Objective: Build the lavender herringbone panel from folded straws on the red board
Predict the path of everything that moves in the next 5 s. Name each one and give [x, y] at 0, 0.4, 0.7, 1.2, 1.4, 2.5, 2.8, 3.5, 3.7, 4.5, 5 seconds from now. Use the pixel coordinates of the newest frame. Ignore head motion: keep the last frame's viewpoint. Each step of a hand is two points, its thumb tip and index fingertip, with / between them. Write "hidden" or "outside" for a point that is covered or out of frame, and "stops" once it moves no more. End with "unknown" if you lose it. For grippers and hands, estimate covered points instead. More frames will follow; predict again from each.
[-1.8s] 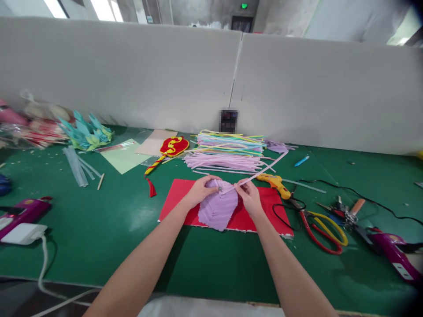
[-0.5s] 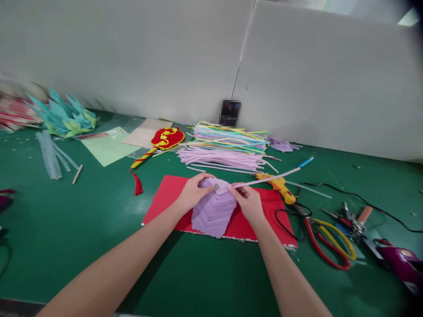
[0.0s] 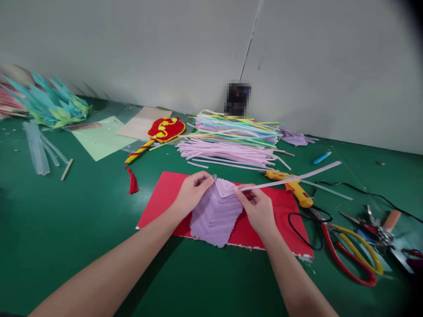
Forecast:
long bent pale pink straw: [278, 183] [278, 183] [275, 182] [281, 184] [281, 184] [293, 217] [294, 230] [292, 200] [293, 206] [276, 189] [271, 186]
left hand: [214, 179]/[211, 186] [214, 180]/[209, 188] [214, 179]/[213, 186] [220, 193]/[221, 184] [221, 192]/[219, 187] [221, 192]/[218, 189] [221, 192]/[218, 189] [221, 191]/[217, 188] [222, 191]/[217, 187] [216, 181]/[216, 188] [219, 186]/[219, 181]
right hand: [236, 191]/[236, 191] [236, 192]/[236, 191] [236, 191]/[236, 191] [239, 191]/[238, 191] [238, 191]/[238, 191] [230, 201]/[227, 200] [229, 200]/[228, 200] [231, 200]/[233, 191] [239, 195]/[238, 194] [237, 191]/[239, 183] [237, 190]/[241, 180]

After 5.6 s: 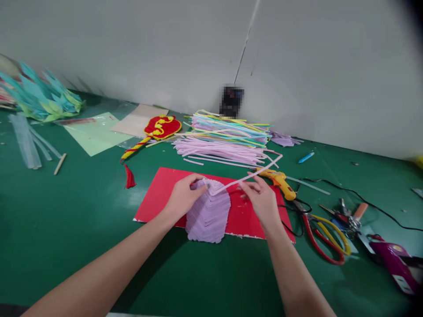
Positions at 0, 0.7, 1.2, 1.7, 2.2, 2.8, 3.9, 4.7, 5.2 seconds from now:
long bent pale pink straw: [245, 179] [238, 178] [237, 180] [239, 181] [238, 180] [229, 183] [225, 182] [229, 191] [228, 188]
yellow hot glue gun: [278, 180] [277, 180] [276, 177] [310, 174] [295, 161] [256, 174] [261, 174] [262, 173] [254, 177]
left hand: [207, 186]/[207, 182] [211, 190]/[213, 175] [224, 212]/[223, 189] [223, 213]/[223, 189] [223, 213]/[223, 187] [201, 185]/[199, 182] [200, 184]/[198, 187] [199, 212]/[207, 194] [206, 205]/[206, 179]
right hand: [241, 182]/[247, 172] [288, 188]/[288, 189] [277, 179]/[283, 184] [314, 180]/[320, 186] [297, 170]/[300, 172] [248, 184]/[262, 181] [251, 184]/[264, 183] [252, 183]/[264, 184] [246, 189]/[261, 183]

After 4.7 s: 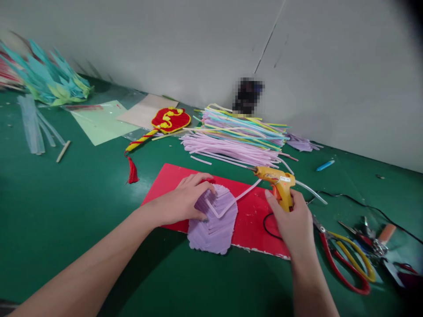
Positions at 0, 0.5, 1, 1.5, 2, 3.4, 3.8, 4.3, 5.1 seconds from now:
long bent pale pink straw: [240, 197] [239, 194] [234, 199] [234, 199] stops
yellow hot glue gun: [278, 180] [269, 184] [249, 185] [245, 184] [244, 183] [246, 185] [248, 187] [251, 190] [259, 195]
left hand: [204, 217]/[214, 198] [213, 211]/[215, 181] [206, 193]/[204, 185] stops
right hand: [267, 192]/[279, 193] [259, 197]/[275, 191] [246, 200]/[258, 190] [243, 199]/[254, 190] [246, 199]/[254, 189] [249, 201]/[255, 193] [251, 205]/[258, 196] [255, 208]/[262, 199] [258, 213]/[269, 206]

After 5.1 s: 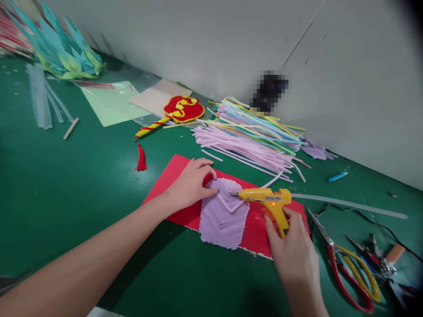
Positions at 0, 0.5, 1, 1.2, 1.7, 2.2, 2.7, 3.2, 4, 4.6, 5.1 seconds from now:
yellow hot glue gun: [271, 199] [273, 197] [270, 197] [270, 197] [271, 196] [276, 197] [282, 200] [279, 199] [271, 198] stops
right hand: [269, 218]/[280, 211] [264, 214]/[280, 207] [269, 215]/[279, 208] [271, 215]/[278, 208] [273, 215]/[279, 206] [271, 213]/[284, 207] [263, 210]/[284, 209] [272, 212]/[281, 210] [270, 213]/[277, 206] stops

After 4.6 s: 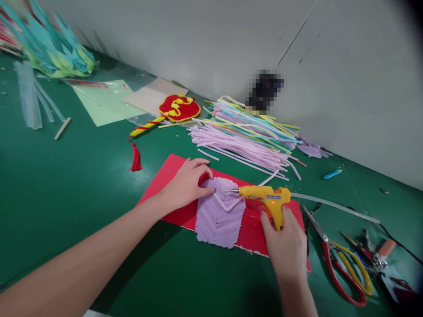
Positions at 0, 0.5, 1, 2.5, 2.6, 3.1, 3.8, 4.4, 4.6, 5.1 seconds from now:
long bent pale pink straw: [240, 199] [241, 199] [240, 200] [241, 200] [240, 202] [241, 200] [240, 201] [261, 195] stops
yellow hot glue gun: [270, 196] [270, 196] [268, 197] [270, 196] [267, 197] [270, 198] [267, 197] [288, 195] [255, 194] [219, 195]
left hand: [213, 189]/[211, 181] [213, 190]/[212, 181] [213, 190]/[212, 180] [213, 190]/[212, 181] [214, 189]/[212, 181] [213, 190]/[212, 181] [214, 190]/[212, 180] [245, 213]/[251, 205] [259, 229]/[255, 240] [257, 236]/[268, 231]
right hand: [263, 210]/[275, 206] [263, 210]/[274, 207] [264, 212]/[271, 206] [263, 211]/[274, 208] [265, 212]/[273, 206] [250, 211]/[271, 213] [266, 212]/[274, 204] [284, 215]/[274, 217] [264, 231]/[260, 207] [259, 228]/[257, 222]

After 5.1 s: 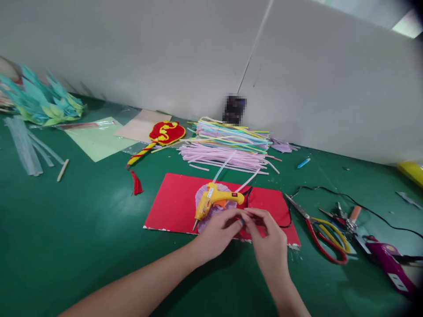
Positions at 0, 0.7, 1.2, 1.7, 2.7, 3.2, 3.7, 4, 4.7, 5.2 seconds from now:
long bent pale pink straw: [243, 186] [243, 186] [243, 186] [243, 186] [243, 186] [244, 189] [242, 187] [237, 190] [232, 183] [232, 181]
yellow hot glue gun: [213, 198] [242, 165] [213, 190] [239, 201] [263, 213] [275, 199] [283, 189] [289, 195] stops
left hand: [248, 222]/[256, 217] [244, 234]/[258, 233] [232, 202]/[234, 199] [244, 217]/[249, 227] [272, 239]/[270, 255] [211, 206]/[216, 202] [208, 202]/[213, 203] [207, 196]/[211, 198] [222, 223]/[222, 197] [221, 222]/[221, 196]
right hand: [248, 216]/[247, 213] [256, 183]/[257, 180] [242, 226]/[239, 215] [268, 215]/[262, 207] [272, 221]/[257, 215] unknown

